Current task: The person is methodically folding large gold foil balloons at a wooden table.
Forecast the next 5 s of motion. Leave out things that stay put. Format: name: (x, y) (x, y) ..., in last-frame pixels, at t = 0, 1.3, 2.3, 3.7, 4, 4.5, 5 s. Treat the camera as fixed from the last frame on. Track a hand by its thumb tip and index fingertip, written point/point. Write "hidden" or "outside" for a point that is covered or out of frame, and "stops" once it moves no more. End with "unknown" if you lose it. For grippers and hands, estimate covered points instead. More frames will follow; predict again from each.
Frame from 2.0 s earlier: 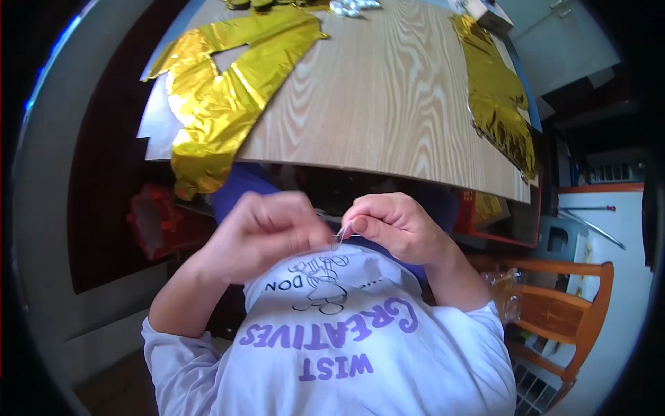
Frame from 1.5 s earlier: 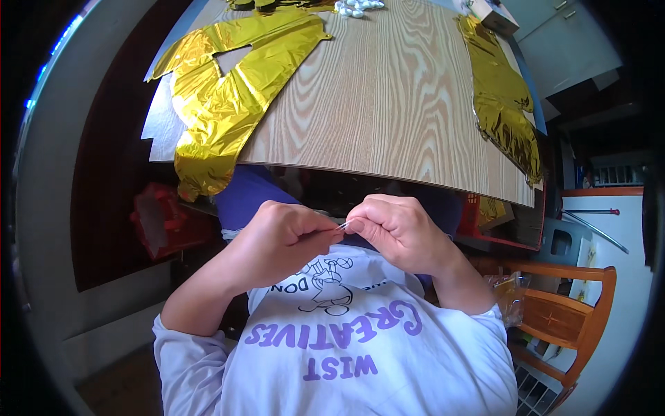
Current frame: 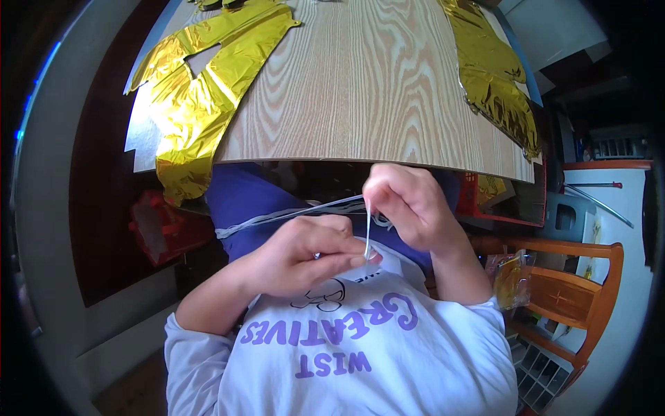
white ribbon strand: (368, 250) (297, 195) (348, 232) (329, 203) (326, 197) (312, 189) (339, 222)
left hand: (343, 234)/(352, 234) (308, 212)/(321, 206) (326, 231)/(336, 230) (324, 216)/(335, 210) (318, 202)/(331, 198) (313, 207)/(331, 200) (330, 229)/(343, 221)
right hand: (360, 217)/(365, 219) (327, 234)/(334, 233) (349, 216)/(353, 223) (334, 217)/(342, 221) (334, 213)/(343, 214) (324, 223)/(331, 222) (336, 202)/(342, 202)

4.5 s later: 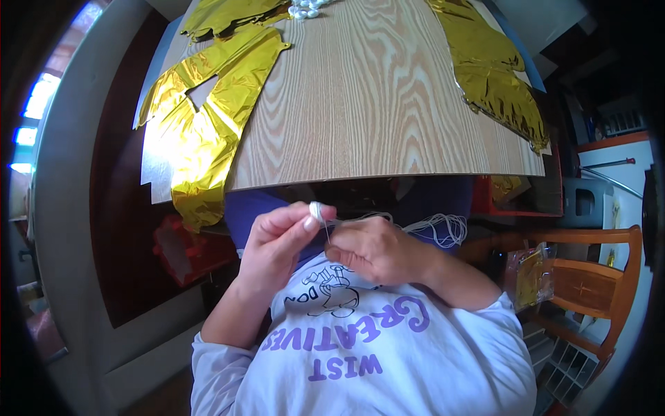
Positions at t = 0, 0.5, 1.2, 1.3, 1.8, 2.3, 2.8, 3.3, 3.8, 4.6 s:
white ribbon strand: (316, 211) (345, 239) (349, 244) (352, 254) (340, 237) (330, 222) (311, 134) (324, 21) hidden hidden
bunch of loose white ribbons: (426, 225) (426, 225) (426, 225) (426, 225) (426, 225) (426, 225) (426, 225) (426, 225) (426, 225) (310, 232)
left hand: (318, 229)/(335, 219) (338, 246)/(350, 238) (344, 251)/(358, 251) (343, 256)/(357, 257) (334, 239)/(343, 240) (322, 227)/(336, 219) (291, 125)/(319, 126) (259, 193)/(280, 159) (262, 246)/(266, 240) (256, 255)/(257, 245)
right hand: (330, 242)/(337, 240) (340, 221)/(346, 220) (366, 253)/(356, 227) (360, 268)/(351, 247) (343, 253)/(351, 229) (332, 238)/(340, 212) (317, 135)/(324, 124) (323, 16)/(327, 18) (367, 136)/(360, 128) (384, 237)/(380, 214)

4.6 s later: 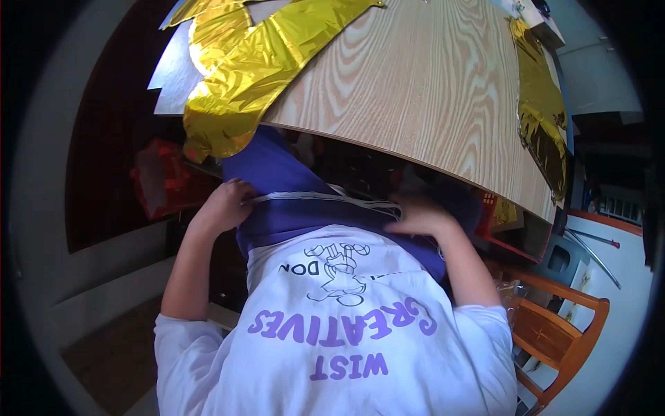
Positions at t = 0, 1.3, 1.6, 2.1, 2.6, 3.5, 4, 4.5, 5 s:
white ribbon strand: hidden (377, 205) (400, 213) (403, 217) (406, 222) (394, 164) (406, 247) (389, 187) (409, 263)
bunch of loose white ribbons: (327, 198) (278, 185) stops
left hand: (252, 204)/(256, 194) (344, 208)/(350, 192) (389, 218)/(391, 207) (412, 213)/(419, 207) (406, 201)/(408, 208) (391, 189)/(399, 182) (392, 243)/(404, 239) (378, 213)/(391, 204) (385, 256)/(400, 254)
right hand: (389, 227)/(391, 202) (403, 213)/(404, 209) (405, 214)/(409, 209) (410, 220)/(394, 181) (396, 221)/(393, 223) (391, 243)/(397, 242) (416, 213)/(417, 218) (394, 243)/(397, 244) (446, 210)/(444, 214)

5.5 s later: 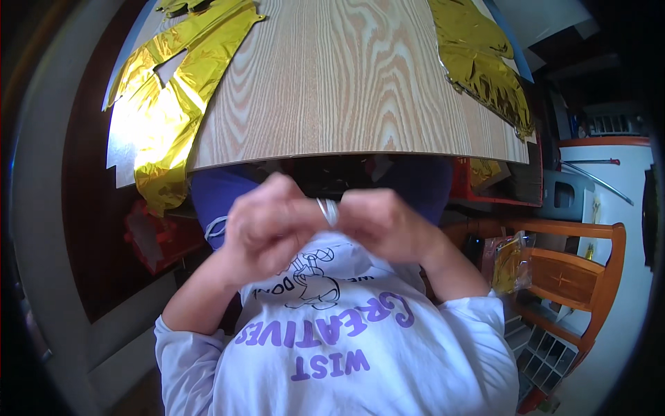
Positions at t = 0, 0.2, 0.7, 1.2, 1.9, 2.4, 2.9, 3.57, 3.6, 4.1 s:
white ribbon strand: (328, 211) (363, 251) (343, 180) (350, 231) (311, 166) (325, 218) (337, 227) (307, 199) (302, 190) (304, 196)
left hand: (320, 239)/(334, 230) (337, 247)/(354, 239) (338, 203)/(348, 195) (341, 237)/(348, 229) (317, 203)/(327, 191) (314, 226)/(331, 214) (318, 225)/(332, 215) (307, 212)/(319, 200) (308, 210)/(317, 198) (297, 202)/(312, 195)
right hand: (338, 222)/(344, 218) (364, 211)/(371, 210) (354, 242)/(360, 241) (347, 212)/(352, 213) (331, 231)/(338, 227) (327, 207)/(335, 208) (330, 204)/(339, 204) (310, 213)/(319, 213) (310, 220)/(318, 218) (305, 175)/(317, 177)

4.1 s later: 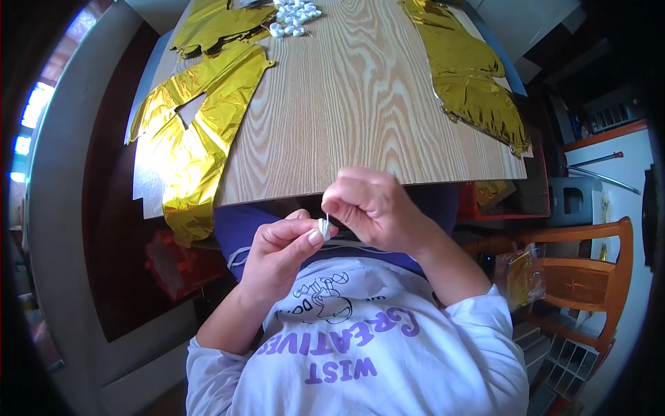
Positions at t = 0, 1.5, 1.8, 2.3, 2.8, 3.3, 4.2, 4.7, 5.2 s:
white ribbon strand: (324, 229) (316, 226) (301, 161) (317, 39) hidden hidden hidden hidden hidden
bunch of loose white ribbons: (348, 244) (348, 244) (348, 244) (348, 244) (348, 244) (280, 244) (209, 263) stops
left hand: (318, 234)/(331, 227) (306, 226)/(320, 228) (287, 162)/(299, 155) (266, 185)/(266, 140) (257, 257)/(264, 243) (268, 257)/(264, 244) (301, 247)/(298, 244) (298, 247)/(295, 242) (296, 249)/(294, 245)
right hand: (324, 211)/(335, 212) (327, 232)/(325, 214) (307, 158)/(308, 147) (314, 36)/(318, 37) (352, 189)/(350, 181) (322, 245)/(323, 237) (317, 236)/(317, 235) (310, 241)/(308, 235) (315, 234)/(314, 231)

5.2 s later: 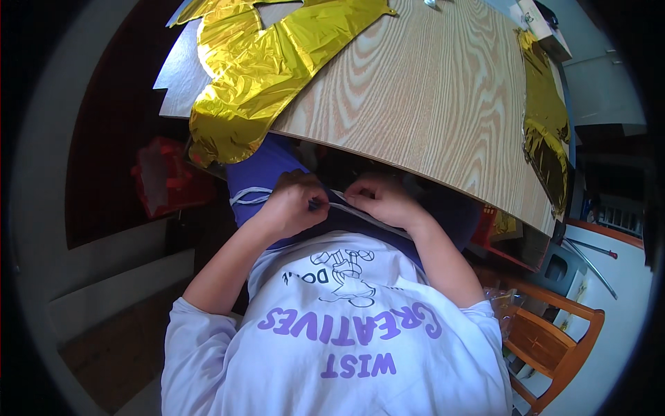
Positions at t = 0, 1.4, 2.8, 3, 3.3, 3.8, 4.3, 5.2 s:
white ribbon strand: (335, 204) hidden (391, 246) (369, 178) (388, 203) (363, 159) (347, 161) (370, 143)
left hand: (322, 209)/(322, 204) (356, 226)/(365, 221) (364, 242)/(386, 241) (355, 185)/(378, 173) (370, 224)/(389, 218) (360, 190)/(367, 179) (364, 199)/(378, 192) (365, 173)/(378, 167)
right hand: (348, 200)/(346, 197) (348, 244)/(347, 180) (398, 229)/(400, 227) (364, 267)/(372, 262) (385, 242)/(396, 236) (384, 251)/(391, 243) (375, 234)/(387, 230) (384, 247)/(390, 242)

